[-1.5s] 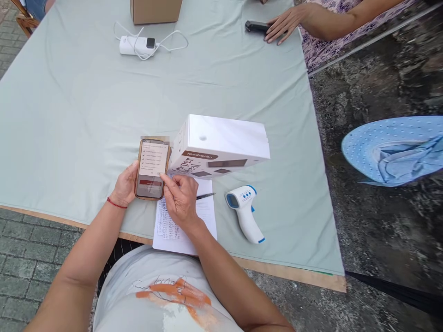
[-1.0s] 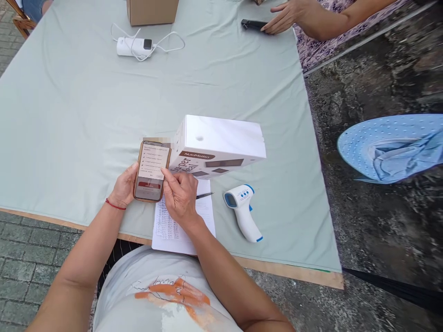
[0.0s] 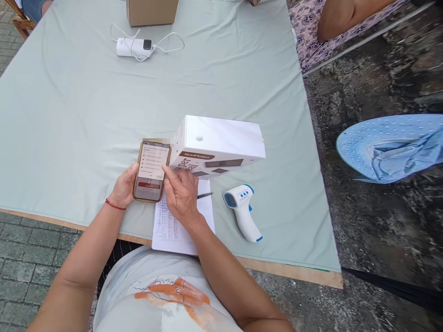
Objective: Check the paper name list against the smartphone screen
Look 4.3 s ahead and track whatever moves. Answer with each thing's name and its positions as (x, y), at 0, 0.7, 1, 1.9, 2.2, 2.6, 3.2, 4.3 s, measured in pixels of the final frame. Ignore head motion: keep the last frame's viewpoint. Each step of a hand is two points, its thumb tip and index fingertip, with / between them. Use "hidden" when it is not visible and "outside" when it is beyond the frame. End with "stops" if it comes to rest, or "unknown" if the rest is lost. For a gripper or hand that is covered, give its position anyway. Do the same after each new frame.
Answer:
left hand: (139, 162)/(152, 160) (139, 162)/(151, 163) (139, 161)/(151, 161) (140, 162)/(152, 160) (139, 162)/(151, 162) (138, 162)/(152, 163) (138, 161)/(151, 162) (145, 183)/(151, 163)
right hand: (168, 180)/(159, 164) (170, 184)/(158, 171) (170, 187)/(158, 175) (169, 182)/(159, 170) (169, 187)/(159, 174) (165, 187)/(155, 177) (174, 190)/(164, 178) (170, 189)/(159, 180)

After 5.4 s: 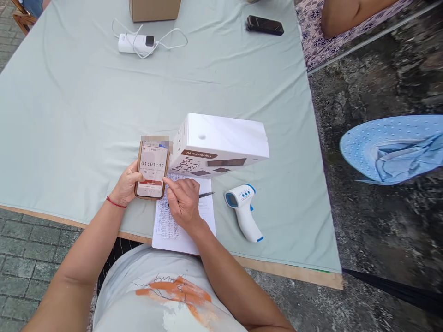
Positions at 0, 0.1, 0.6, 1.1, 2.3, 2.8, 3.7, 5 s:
smartphone in a brown case: (152, 169) (152, 169) (152, 169) (152, 169) (153, 170) (150, 169) (148, 169) (139, 168)
left hand: (146, 180)/(152, 162) (146, 180)/(152, 162) (146, 180)/(153, 161) (146, 180)/(152, 160) (147, 180)/(153, 160) (145, 179)/(151, 160) (143, 178)/(148, 159) (135, 172)/(138, 157)
right hand: (171, 189)/(159, 178) (171, 188)/(160, 179) (169, 187)/(158, 179) (171, 184)/(161, 172) (170, 183)/(160, 170) (204, 217)/(195, 202) (225, 207)/(219, 198) (224, 196)/(219, 189)

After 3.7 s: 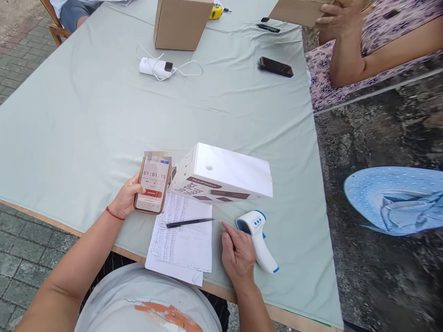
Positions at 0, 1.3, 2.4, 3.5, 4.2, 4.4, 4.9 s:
smartphone in a brown case: (153, 184) (144, 182) (146, 181) (140, 173) stops
left hand: (147, 193)/(154, 175) (140, 186)/(145, 171) (139, 183)/(145, 170) (130, 157)/(130, 156) (139, 197)/(118, 169) (145, 198)/(118, 171) (146, 196)/(117, 169)
right hand: (224, 235)/(219, 223) (224, 222)/(219, 213) (230, 222)/(222, 215) (234, 226)/(225, 218) (232, 226)/(225, 219) stops

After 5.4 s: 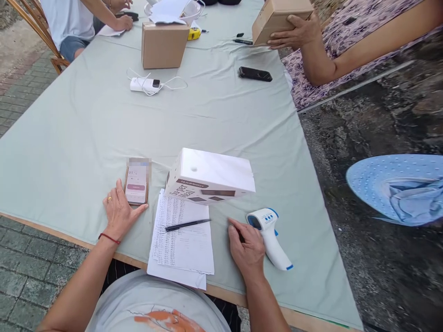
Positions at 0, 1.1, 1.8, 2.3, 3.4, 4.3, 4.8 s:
left hand: (148, 204)/(118, 179) (135, 207)/(127, 185) (136, 206)/(129, 185) (138, 208)/(129, 184) (139, 209)/(129, 183) (139, 207)/(128, 183) (136, 205)/(129, 182)

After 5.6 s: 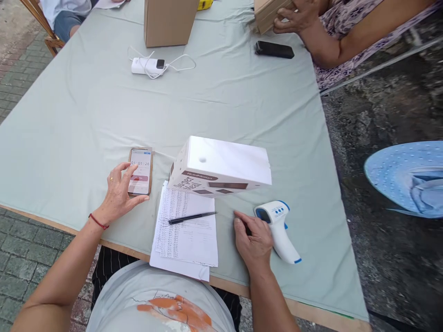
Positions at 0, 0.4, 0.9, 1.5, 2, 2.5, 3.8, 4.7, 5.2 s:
white Super Meal box: (220, 167) (220, 167) (217, 164) (258, 162) (261, 158) (274, 159) (222, 154) (217, 155) (217, 154)
paper name list sheets: (185, 229) (185, 229) (185, 229) (181, 227) (182, 228) (184, 205) (192, 204) (192, 205) (195, 206)
left hand: (149, 198)/(138, 166) (168, 217)/(164, 185) (171, 226)/(168, 196) (172, 198)/(177, 180) (176, 193)/(177, 189) (181, 171)/(183, 169) (180, 202)/(182, 192) (176, 227)/(181, 218) (174, 219)/(178, 222)
right hand: (236, 219)/(231, 213) (231, 215)/(227, 208) (199, 191)/(215, 174) (222, 182)/(237, 174) (224, 182)/(242, 173) (231, 180)/(257, 169) (204, 178)/(219, 169) stops

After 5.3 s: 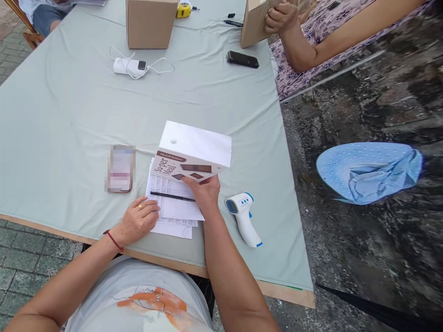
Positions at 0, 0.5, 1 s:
right hand: (181, 177)/(196, 166) (179, 176)/(192, 165) (189, 192)/(199, 179)

